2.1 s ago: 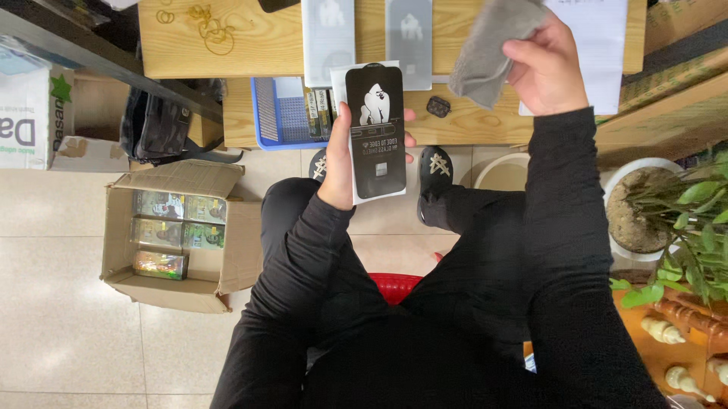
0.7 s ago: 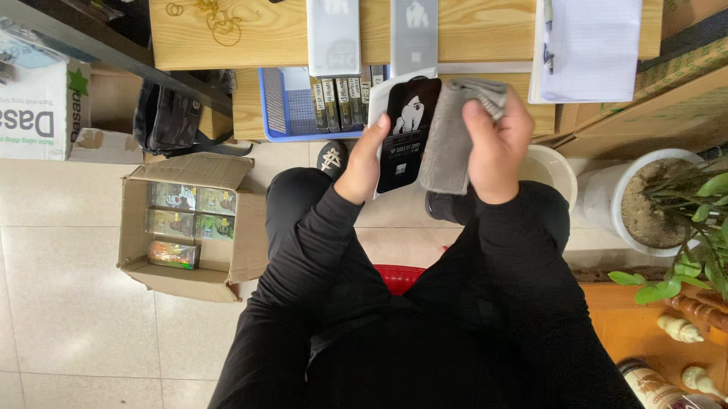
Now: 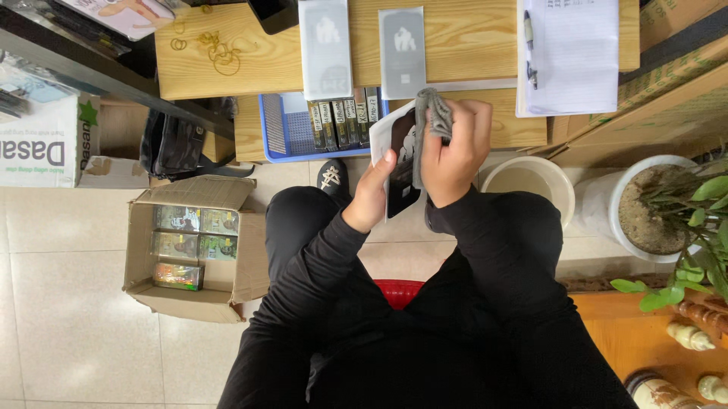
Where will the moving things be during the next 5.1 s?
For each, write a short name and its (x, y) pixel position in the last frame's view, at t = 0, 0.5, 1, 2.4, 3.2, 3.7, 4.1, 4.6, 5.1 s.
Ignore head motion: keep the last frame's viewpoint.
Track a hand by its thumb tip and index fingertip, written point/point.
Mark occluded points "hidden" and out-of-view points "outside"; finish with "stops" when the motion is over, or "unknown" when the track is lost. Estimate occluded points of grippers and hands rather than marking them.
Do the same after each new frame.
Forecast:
black glass screen protector with gorilla print: (403, 162) (380, 154) (347, 133) (331, 121) (388, 148) (342, 122) (382, 141) (400, 162) (399, 167)
translucent white sleeve: (381, 140) (352, 125) (300, 104) (282, 95) (358, 121) (294, 99) (348, 115) (380, 128) (380, 127)
gray cleaning cloth: (428, 132) (390, 143) (378, 185) (371, 169) (425, 145) (385, 173) (409, 142) (421, 132) (415, 135)
left hand: (392, 154)/(403, 130) (351, 132)/(389, 124) (303, 114)/(374, 103) (291, 109)/(361, 100) (365, 131)/(391, 111) (306, 112)/(357, 90) (358, 130)/(386, 115) (390, 147)/(394, 126) (390, 146)/(399, 125)
right hand: (438, 110)/(441, 109) (411, 132)/(394, 129) (396, 179)/(384, 177) (355, 206)/(337, 201) (428, 120)/(442, 120) (381, 163)/(394, 160) (410, 122)/(422, 122) (423, 113)/(433, 111) (416, 117)/(425, 112)

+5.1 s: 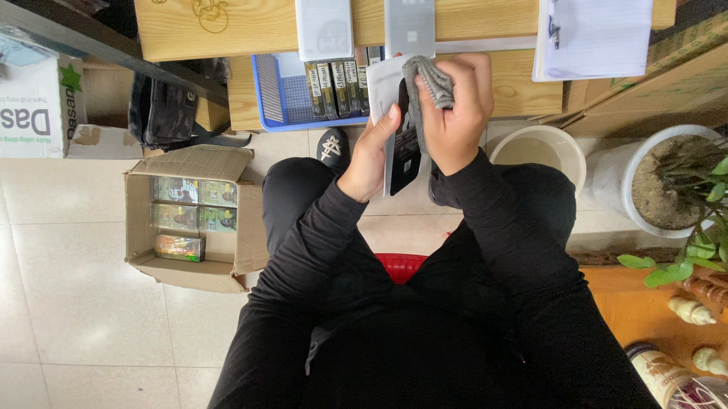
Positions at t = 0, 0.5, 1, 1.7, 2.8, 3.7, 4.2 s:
black glass screen protector with gorilla print: (405, 136) (356, 97) (353, 110) (377, 118) (383, 74) (319, 89) (361, 109)
translucent white sleeve: (384, 91) (312, 63) (307, 63) (335, 70) (349, 74) (262, 43) (313, 63)
gray cleaning cloth: (423, 100) (360, 166) (437, 121) (454, 90) (406, 101) (421, 157) (531, 59)
left hand: (395, 113)/(405, 89) (317, 79)/(384, 75) (313, 84)/(379, 68) (341, 91)/(405, 80) (353, 96)/(380, 84) (273, 68)/(337, 43) (319, 86)/(385, 65)
right hand: (425, 79)/(436, 73) (358, 152)/(351, 155) (443, 101)/(451, 107) (473, 68)/(472, 89) (380, 138)/(364, 119) (434, 124)/(436, 129) (583, 24)/(569, 19)

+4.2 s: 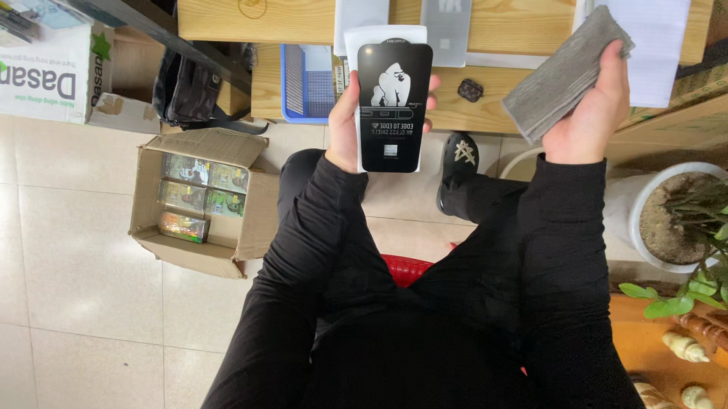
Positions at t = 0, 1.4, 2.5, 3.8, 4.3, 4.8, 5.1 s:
black glass screen protector with gorilla print: (392, 107) (397, 110) (401, 107) (525, 124) (516, 118) stops
translucent white sleeve: (353, 57) (356, 60) (364, 54) (413, 108) (420, 110) (428, 115) (426, 114)
gray cleaning cloth: (562, 77) (517, 36) (531, 20) stops
left hand: (356, 79)/(421, 66) (359, 80)/(427, 72) (365, 74)/(432, 68) (407, 91)/(427, 82) (407, 93)/(425, 86) (424, 99)/(418, 120) (423, 98)/(409, 122)
right hand: (618, 49)/(604, 43) (527, 26)/outside (504, 43)/(494, 36) (597, 95)/(538, 36) (585, 83)/(525, 43) stops

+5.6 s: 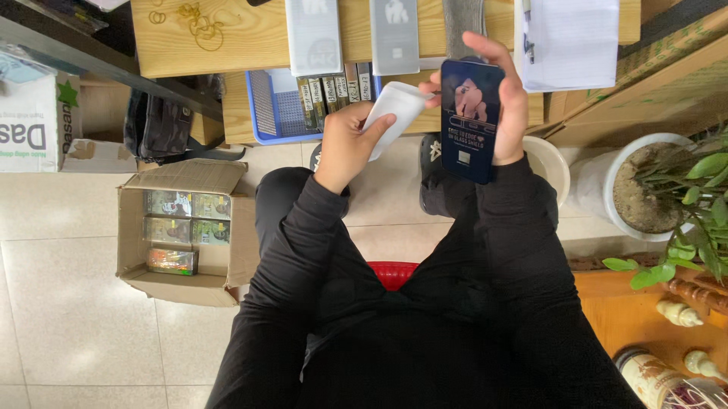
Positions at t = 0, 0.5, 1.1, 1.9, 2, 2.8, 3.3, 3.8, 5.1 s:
black glass screen protector with gorilla print: (470, 120) (462, 125) (465, 123) (463, 113) (468, 111) (489, 84) (470, 96) (447, 93) (415, 95)
translucent white sleeve: (391, 118) (394, 114) (394, 121) (390, 135) (387, 139) (393, 165) (396, 188) (410, 192) (404, 151)
left hand: (391, 120)/(379, 135) (391, 126)/(382, 131) (389, 132)/(386, 131) (389, 141)/(390, 131) (389, 142)/(398, 115) (412, 135)/(407, 143) (425, 163)/(425, 163) (432, 162)/(434, 163) (381, 111)/(384, 116)
right hand: (505, 84)/(465, 46) (467, 91)/(444, 54) (469, 78)/(448, 49) (475, 59)/(452, 47) (482, 56)/(456, 47) (548, 44)/(481, 35) (523, 55)/(473, 51) (496, 53)/(430, 47) (454, 81)/(413, 66)

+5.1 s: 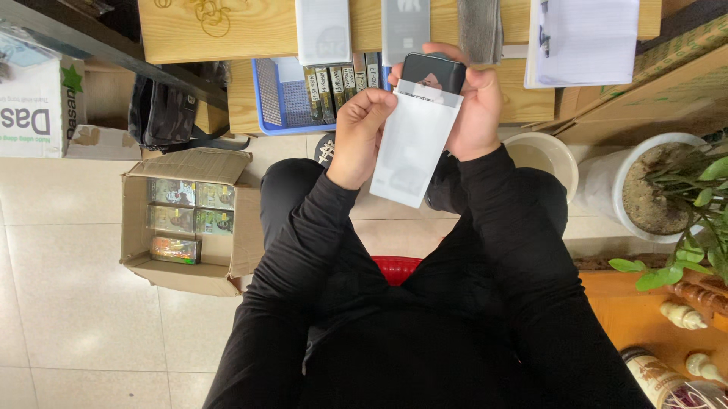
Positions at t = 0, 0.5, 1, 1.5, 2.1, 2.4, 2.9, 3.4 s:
translucent white sleeve: (414, 144) (395, 124) (400, 128) (384, 77) (408, 84) (402, 76) (389, 63) (404, 78)
left hand: (392, 103)/(394, 107) (373, 92)/(374, 98) (412, 119)/(409, 102) (353, 78)/(337, 72) (396, 94)/(363, 87) (373, 80)/(368, 71) (358, 68)/(356, 60) (392, 87)/(361, 70)
right hand: (469, 73)/(427, 56) (410, 109)/(412, 78) (413, 107)/(409, 91) (426, 89)/(430, 84) (410, 96)/(455, 84) (435, 85)/(445, 71) (422, 92)/(468, 26) (422, 84)/(450, 67)

